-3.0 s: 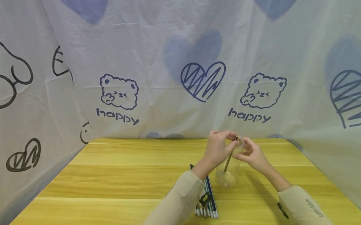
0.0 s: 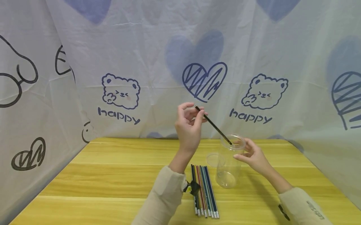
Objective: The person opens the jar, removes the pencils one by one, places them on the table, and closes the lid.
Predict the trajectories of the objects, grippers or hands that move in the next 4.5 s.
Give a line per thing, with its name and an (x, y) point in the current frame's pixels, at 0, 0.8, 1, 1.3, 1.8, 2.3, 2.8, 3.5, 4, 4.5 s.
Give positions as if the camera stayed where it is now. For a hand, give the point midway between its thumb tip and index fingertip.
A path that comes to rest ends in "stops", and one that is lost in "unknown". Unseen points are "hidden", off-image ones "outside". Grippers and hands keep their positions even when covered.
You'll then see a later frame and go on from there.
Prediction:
black pencil with eraser: (214, 126) (208, 127) (207, 127) (204, 135) (197, 149) (195, 153) (193, 164) (191, 178) (190, 182) (191, 184)
left hand: (198, 108) (192, 109) (190, 109) (189, 113) (189, 122) (186, 128) (185, 137) (187, 149) (187, 156) (188, 158)

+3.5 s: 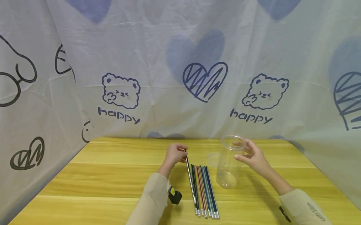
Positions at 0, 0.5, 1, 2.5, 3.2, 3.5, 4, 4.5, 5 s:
black pencil with eraser: (191, 178) (190, 182) (191, 184) (192, 189) (193, 189) (192, 192) stops
left hand: (187, 149) (188, 156) (188, 158) (190, 164) (190, 166) (194, 159) (203, 157) (206, 157) (207, 160)

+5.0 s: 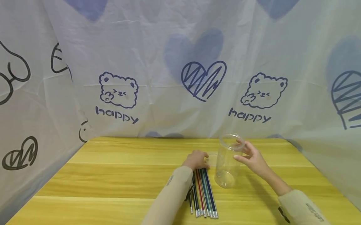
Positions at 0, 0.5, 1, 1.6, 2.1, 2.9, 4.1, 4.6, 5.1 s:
clear plastic jar: (228, 161) (229, 161) (228, 161) (228, 161) (228, 161) (225, 160) (220, 161) stops
clear plastic jar lid: (213, 159) (213, 159) (211, 158) (207, 150) (208, 147) (202, 139) (210, 138) stops
left hand: (206, 160) (206, 163) (202, 161) (204, 154) (203, 143) (200, 135) (212, 135) stops
right hand: (231, 146) (231, 146) (231, 148) (231, 147) (230, 147) (222, 146) (213, 150) stops

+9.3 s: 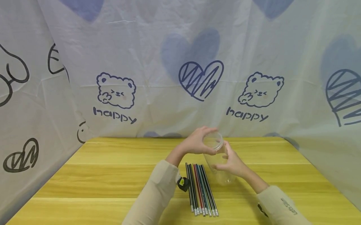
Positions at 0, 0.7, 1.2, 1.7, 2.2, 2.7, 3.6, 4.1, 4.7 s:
left hand: (214, 139) (212, 139) (214, 141) (213, 143) (214, 139) (210, 144) (216, 145) (216, 148) (213, 139)

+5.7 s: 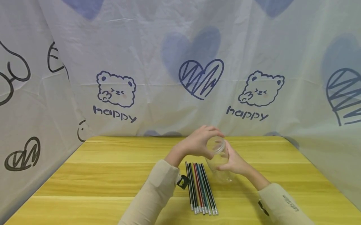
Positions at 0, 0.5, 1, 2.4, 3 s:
clear plastic jar lid: (215, 144) (214, 143) (214, 143) (216, 142) (216, 136)
left hand: (215, 145) (215, 136) (210, 142) (214, 138) (210, 133)

